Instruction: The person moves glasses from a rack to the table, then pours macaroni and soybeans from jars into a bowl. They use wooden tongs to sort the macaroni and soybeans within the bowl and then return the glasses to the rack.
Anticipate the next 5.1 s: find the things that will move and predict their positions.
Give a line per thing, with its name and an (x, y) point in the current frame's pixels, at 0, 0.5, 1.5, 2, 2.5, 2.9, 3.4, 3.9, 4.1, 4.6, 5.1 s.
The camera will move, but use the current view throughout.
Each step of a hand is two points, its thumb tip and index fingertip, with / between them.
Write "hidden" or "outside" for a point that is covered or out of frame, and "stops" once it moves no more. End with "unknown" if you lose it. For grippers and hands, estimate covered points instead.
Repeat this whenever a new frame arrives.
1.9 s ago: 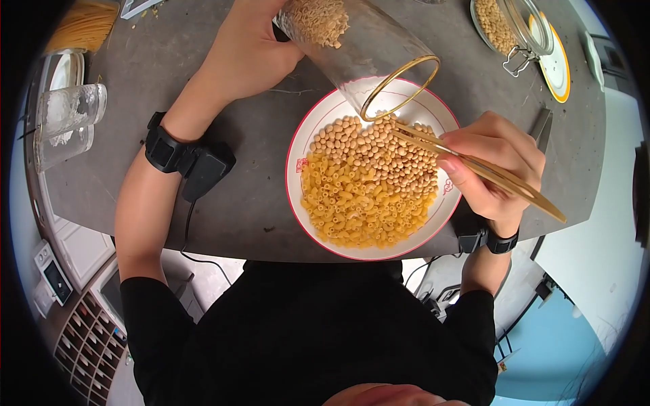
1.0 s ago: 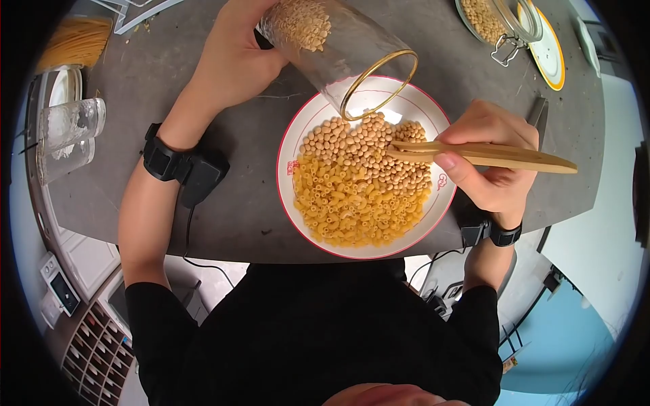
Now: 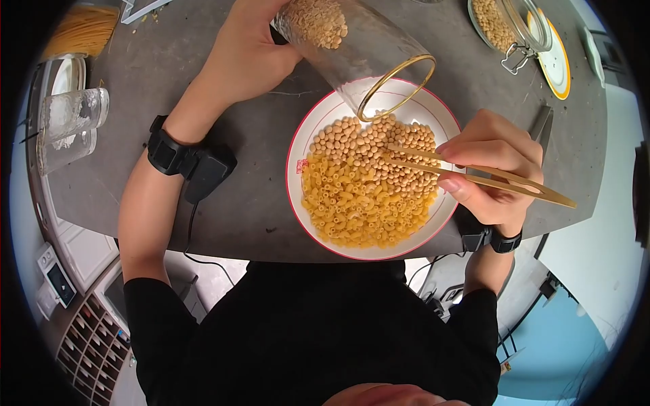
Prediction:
wooden tongs: (479, 176) (470, 175) (445, 184) (441, 183) (452, 170) (440, 180) (435, 187) (460, 191) (461, 189) (474, 171) (480, 145)
right hand: (432, 179)/(449, 158) (421, 180)/(438, 159) (402, 195)/(415, 159) (395, 190)/(406, 161) (407, 170)/(419, 145) (397, 187)/(409, 161) (391, 188)/(403, 161) (420, 205)/(432, 175) (418, 202)/(428, 173) (446, 186)/(463, 152) (461, 172)/(482, 127)

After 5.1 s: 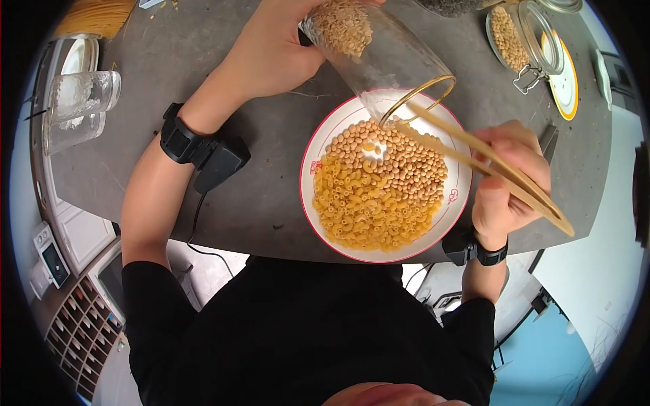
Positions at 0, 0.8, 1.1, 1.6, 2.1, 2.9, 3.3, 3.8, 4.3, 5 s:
wooden tongs: (487, 162) (476, 188) (506, 170) (477, 178) (482, 177) (489, 166) (469, 178) (473, 179) (467, 179) (491, 175)
left hand: (360, 48)/outside (365, 51)/outside (352, 39)/outside (354, 41)/outside (360, 48)/outside (359, 45)/outside (351, 38)/outside (357, 43)/outside (358, 44)/outside (347, 40)/outside
right hand: (468, 186)/(491, 145) (432, 191)/(447, 169) (482, 194)/(508, 156) (432, 176)/(451, 153) (441, 177)/(460, 156) (461, 195)/(490, 145) (423, 178)/(444, 150) (431, 176)/(450, 150) (424, 177)/(440, 154) (466, 189)/(488, 158)

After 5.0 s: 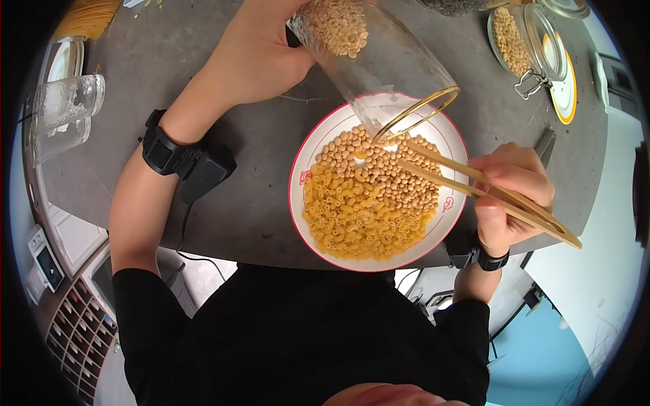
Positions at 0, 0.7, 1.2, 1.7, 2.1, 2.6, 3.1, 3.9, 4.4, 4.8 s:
wooden tongs: (492, 192) (469, 196) (489, 190) (466, 196) (486, 177) (464, 191) (501, 193) (448, 200) (434, 213) (436, 212)
right hand: (464, 205)/(489, 173) (424, 202)/(447, 169) (456, 212)/(486, 163) (420, 191)/(438, 166) (471, 219)/(497, 157) (416, 192)/(436, 161) (492, 242)/(513, 180) (403, 209)/(420, 177) (390, 225)/(407, 191) (392, 218)/(408, 187)

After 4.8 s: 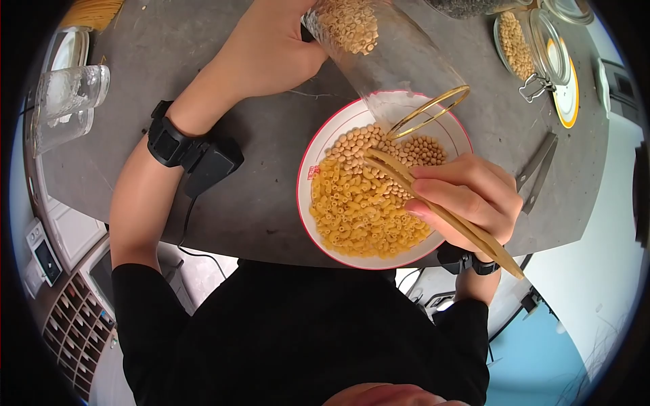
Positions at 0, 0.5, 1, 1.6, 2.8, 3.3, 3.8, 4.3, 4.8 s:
wooden tongs: (444, 209) (458, 204) (447, 202) (433, 214) (431, 208) (430, 207) (433, 212) stops
right hand: (400, 215)/(417, 184) (419, 221)/(434, 186) (407, 223)/(424, 179) (396, 228)/(405, 198) (396, 216)/(406, 187) (396, 213)/(408, 186) (397, 228)/(415, 194) (392, 219)/(405, 194) (392, 217)/(409, 192)

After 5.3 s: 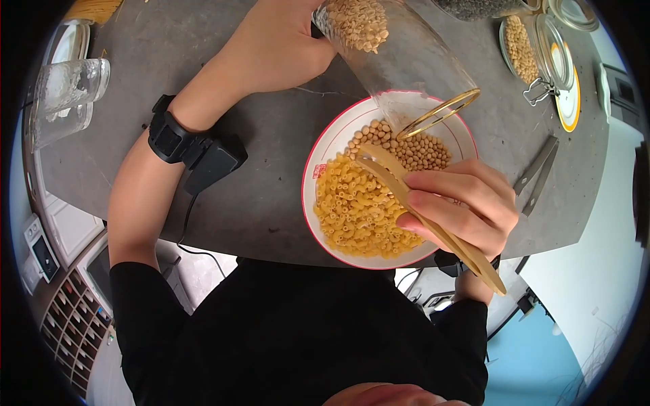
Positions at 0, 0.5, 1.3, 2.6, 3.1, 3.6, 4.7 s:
wooden tongs: (432, 216) (439, 216) (448, 213) (441, 218) (446, 221) (437, 222) (456, 216)
right hand: (396, 220)/(413, 194) (401, 214)/(419, 192) (406, 208)/(430, 187) (405, 220)/(422, 199) (406, 219)/(425, 200) (399, 220)/(419, 197) (417, 198)/(440, 180)

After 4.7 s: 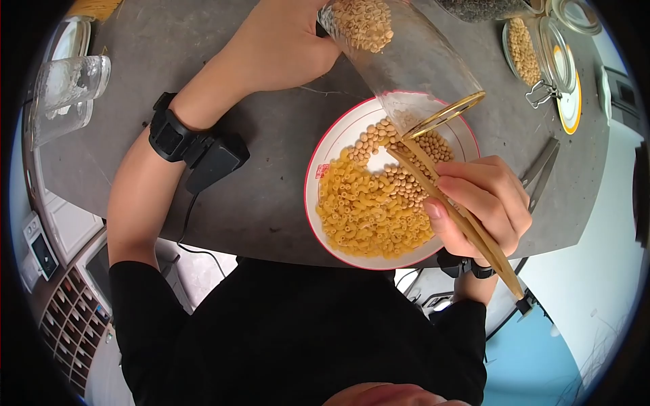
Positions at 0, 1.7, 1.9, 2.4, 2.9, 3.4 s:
wooden tongs: (458, 217) (428, 216) (444, 225) (450, 223) stops
right hand: (419, 199)/(443, 181) (393, 219)/(409, 195) (402, 219)/(425, 197) (412, 210)/(431, 195) (410, 213)/(432, 191) (410, 217)/(435, 192)

